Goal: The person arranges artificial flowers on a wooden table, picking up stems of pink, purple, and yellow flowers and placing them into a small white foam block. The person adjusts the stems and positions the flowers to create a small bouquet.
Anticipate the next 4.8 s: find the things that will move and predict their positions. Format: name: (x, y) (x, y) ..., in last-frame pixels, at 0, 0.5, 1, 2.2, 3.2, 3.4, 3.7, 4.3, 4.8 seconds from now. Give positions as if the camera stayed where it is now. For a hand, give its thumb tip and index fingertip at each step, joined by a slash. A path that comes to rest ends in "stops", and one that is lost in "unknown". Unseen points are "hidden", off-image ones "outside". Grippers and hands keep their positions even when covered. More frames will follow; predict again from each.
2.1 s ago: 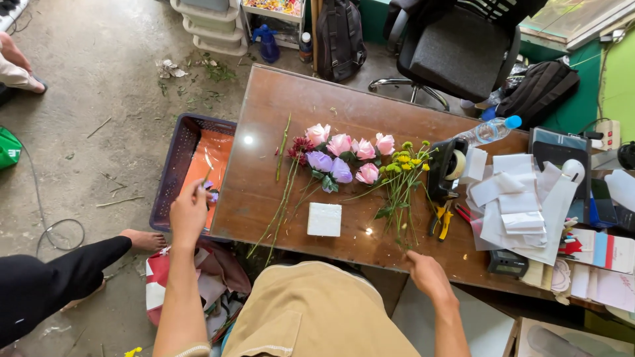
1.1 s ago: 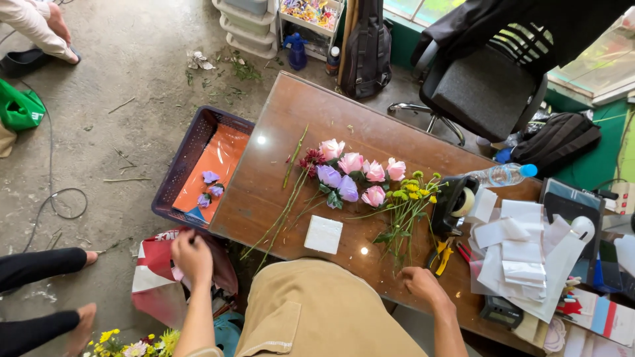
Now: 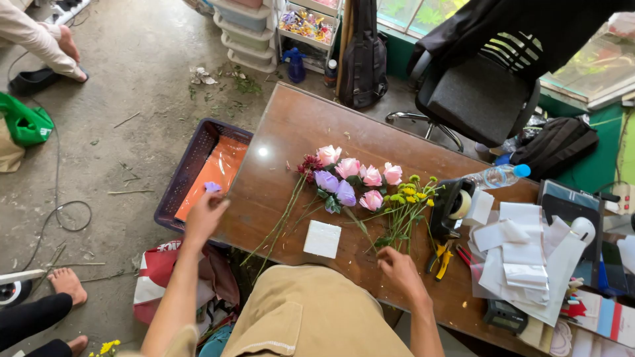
long-stemmed dark red flower: (310, 165) (310, 165) (310, 165) (292, 156) (302, 148) (328, 174) (309, 154) (304, 149) (311, 141)
long-stemmed dark red flower: (308, 174) (308, 174) (308, 174) (298, 176) (368, 187) (355, 191) (318, 161) (309, 154) (315, 146)
right hand: (380, 262)/(376, 259) (365, 227)/(364, 224) (363, 236)/(361, 233) (382, 259)/(381, 253) (346, 199)/(341, 201) (330, 206)/(326, 200) (336, 213)/(335, 202) (364, 220)/(369, 214) (384, 227)/(392, 218)

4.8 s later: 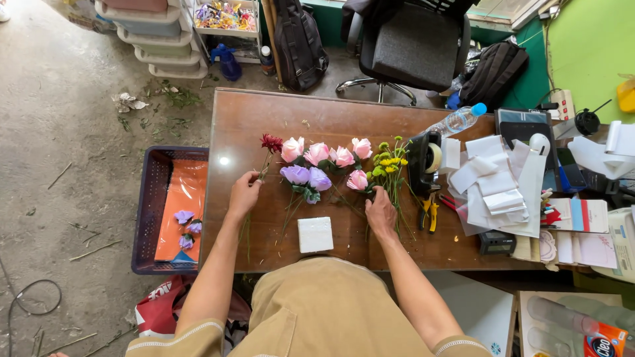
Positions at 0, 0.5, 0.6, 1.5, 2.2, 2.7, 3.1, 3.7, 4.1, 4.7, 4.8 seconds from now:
large purple rose: (319, 179) (319, 179) (319, 179) (321, 178) (291, 171) (312, 181) (259, 185) (272, 168) (281, 145) (310, 136) (310, 136)
purple rose with loose petal: (295, 175) (295, 175) (295, 175) (298, 173) (268, 173) (295, 180) (242, 184) (251, 166) (268, 150) (296, 139) (296, 139)
pink rose: (357, 179) (379, 174) (385, 178) (379, 173) (370, 173) (322, 194) (272, 188) (288, 162) (297, 148) (325, 141) (325, 141)
pink rose: (316, 154) (316, 154) (316, 154) (316, 154) (316, 154) (316, 154) (316, 154) (342, 161) (366, 183) (322, 161) (323, 157)
long-stemmed dark red flower: (270, 142) (258, 138) (255, 137) (244, 142) stops
long-stemmed dark red flower: (276, 146) (266, 142) (264, 145) stops
left hand: (260, 182)/(263, 176) (252, 176)/(254, 169) (249, 176)/(251, 168) (303, 202)/(292, 188) (286, 194)/(291, 199) (302, 205)/(304, 216) (254, 214)/(260, 209) (267, 196)/(267, 192) (302, 171)/(292, 174) (307, 177)/(301, 167) (303, 183)/(298, 173)
right hand: (368, 202)/(373, 191) (382, 198)/(380, 198) (384, 198)/(381, 199) (367, 198)/(365, 196) (356, 200)/(352, 197) (315, 217)/(321, 214) (323, 188)/(338, 182) (342, 194)/(341, 188) (354, 210)/(354, 206) (332, 204)/(336, 203) (330, 205)/(338, 207)

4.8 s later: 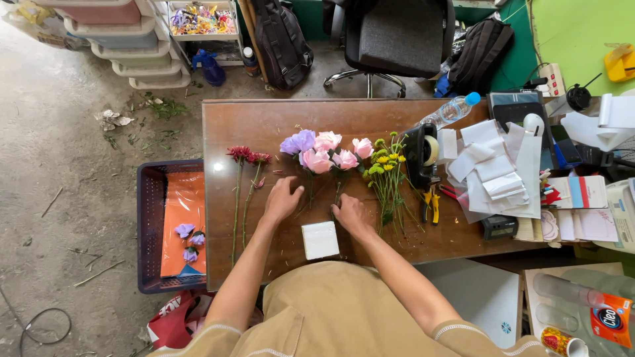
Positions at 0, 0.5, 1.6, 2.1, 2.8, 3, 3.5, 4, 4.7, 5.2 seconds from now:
large purple rose: (304, 141) (304, 141) (304, 141) (304, 141) (304, 141) (304, 141) (301, 143) (356, 190) (345, 200) (377, 177)
pink rose: (316, 161) (316, 161) (316, 161) (316, 161) (286, 188) (267, 201) (264, 205) (270, 191) stops
bunch of yellow flowers: (386, 173) (386, 173) (405, 161) (403, 174) stops
left hand: (303, 188)/(296, 178) (307, 236)/(303, 217) (313, 263)/(303, 239) (324, 197)/(318, 190) (295, 219)/(293, 213) (279, 234)/(280, 229) (273, 236)/(271, 231) (342, 222)/(337, 202) (353, 232)/(340, 199) (316, 249)/(321, 235)
right hand: (333, 207)/(340, 209) (375, 228)/(372, 216) (401, 189)/(405, 183) (376, 201)/(375, 190) (347, 202)/(344, 197) (320, 189)/(323, 183) (320, 189)/(317, 186) (352, 209)/(349, 206) (336, 223)/(337, 221) (355, 226)/(351, 225)

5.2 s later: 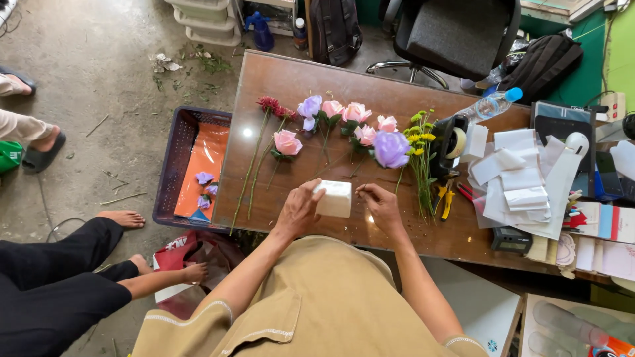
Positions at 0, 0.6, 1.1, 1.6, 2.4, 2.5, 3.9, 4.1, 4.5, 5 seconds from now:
large purple rose: (392, 149) (425, 154) (408, 173) (392, 166) (353, 185) (356, 181) (359, 191) (354, 189) (352, 207) (349, 207)
left hand: (316, 207)/(324, 192) (334, 205)/(333, 191) (327, 192)/(326, 185) (329, 204)/(331, 186) stops
right hand: (359, 193)/(355, 190) (371, 194)/(368, 191) (350, 193)/(348, 189) (343, 190)/(343, 186) (329, 186)/(338, 179) (330, 189)/(338, 178) (347, 201)/(344, 196) (370, 211)/(369, 206) (346, 203)/(349, 199) (336, 198)/(342, 195)

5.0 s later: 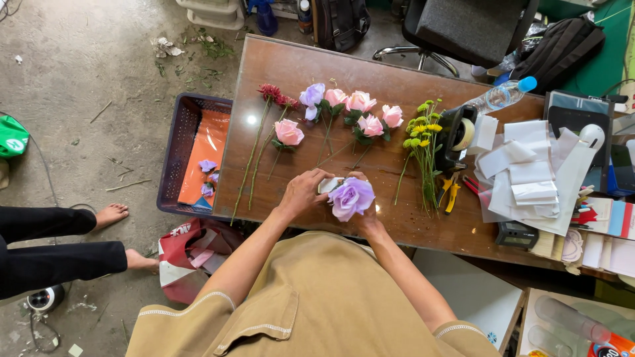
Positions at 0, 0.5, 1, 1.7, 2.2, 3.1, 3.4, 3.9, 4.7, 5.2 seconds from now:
large purple rose: (351, 198) (357, 181) (351, 188) (346, 189) (356, 188) (354, 180) (354, 173) stops
pink rose with loose petal: (370, 125) (370, 125) (370, 125) (370, 125) (370, 126) (399, 121) (408, 158) (395, 151) (426, 155) (433, 146)
left hand: (328, 195)/(331, 179) (331, 196)/(331, 179) (332, 195)/(332, 179) (328, 198)/(332, 177) (329, 200)/(331, 177) (335, 196)/(332, 181) (329, 188)/(329, 170) (327, 187)/(325, 171) stops
right hand: (339, 188)/(345, 186) (339, 186)/(344, 183) (332, 191)/(344, 180) (364, 160)/(365, 156) (350, 144)/(356, 149) (376, 145)/(378, 141) (383, 163)/(384, 159) (374, 166)/(374, 163) (395, 168)/(394, 166) (401, 166)/(400, 163)

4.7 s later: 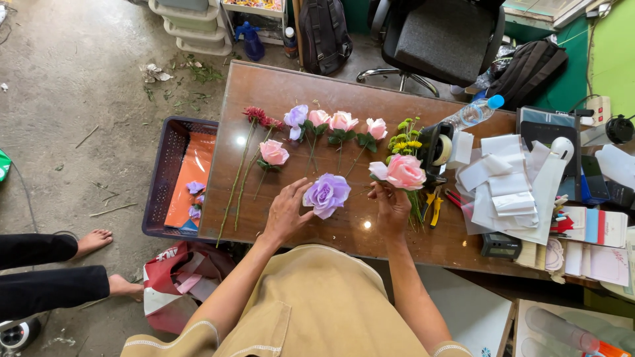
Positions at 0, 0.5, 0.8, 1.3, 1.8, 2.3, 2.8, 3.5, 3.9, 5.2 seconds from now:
pink rose with loose petal: (404, 173) (410, 163) (404, 168) (286, 183) (286, 175) (287, 182) (284, 180) (277, 185) (288, 177) (287, 173)
small pink rose: (376, 128) (376, 128) (376, 128) (376, 128) (376, 128) (376, 128) (376, 128) (372, 133) (362, 138) (359, 141)
left hand: (314, 214)/(311, 184) (313, 212)/(307, 187) (294, 205)/(297, 196) (303, 223)/(302, 218) (293, 193)/(292, 201) (295, 194)/(295, 200) (303, 196)/(297, 202) (302, 196)/(297, 199) stops
right hand: (377, 186)/(376, 184) (382, 183)/(381, 181) (375, 196)/(373, 191) (363, 189)/(354, 185) (319, 211)/(327, 195) (321, 208)/(328, 199) (322, 208)/(329, 201) (365, 179)/(367, 174) (371, 185)/(373, 181) (321, 209)/(327, 197)

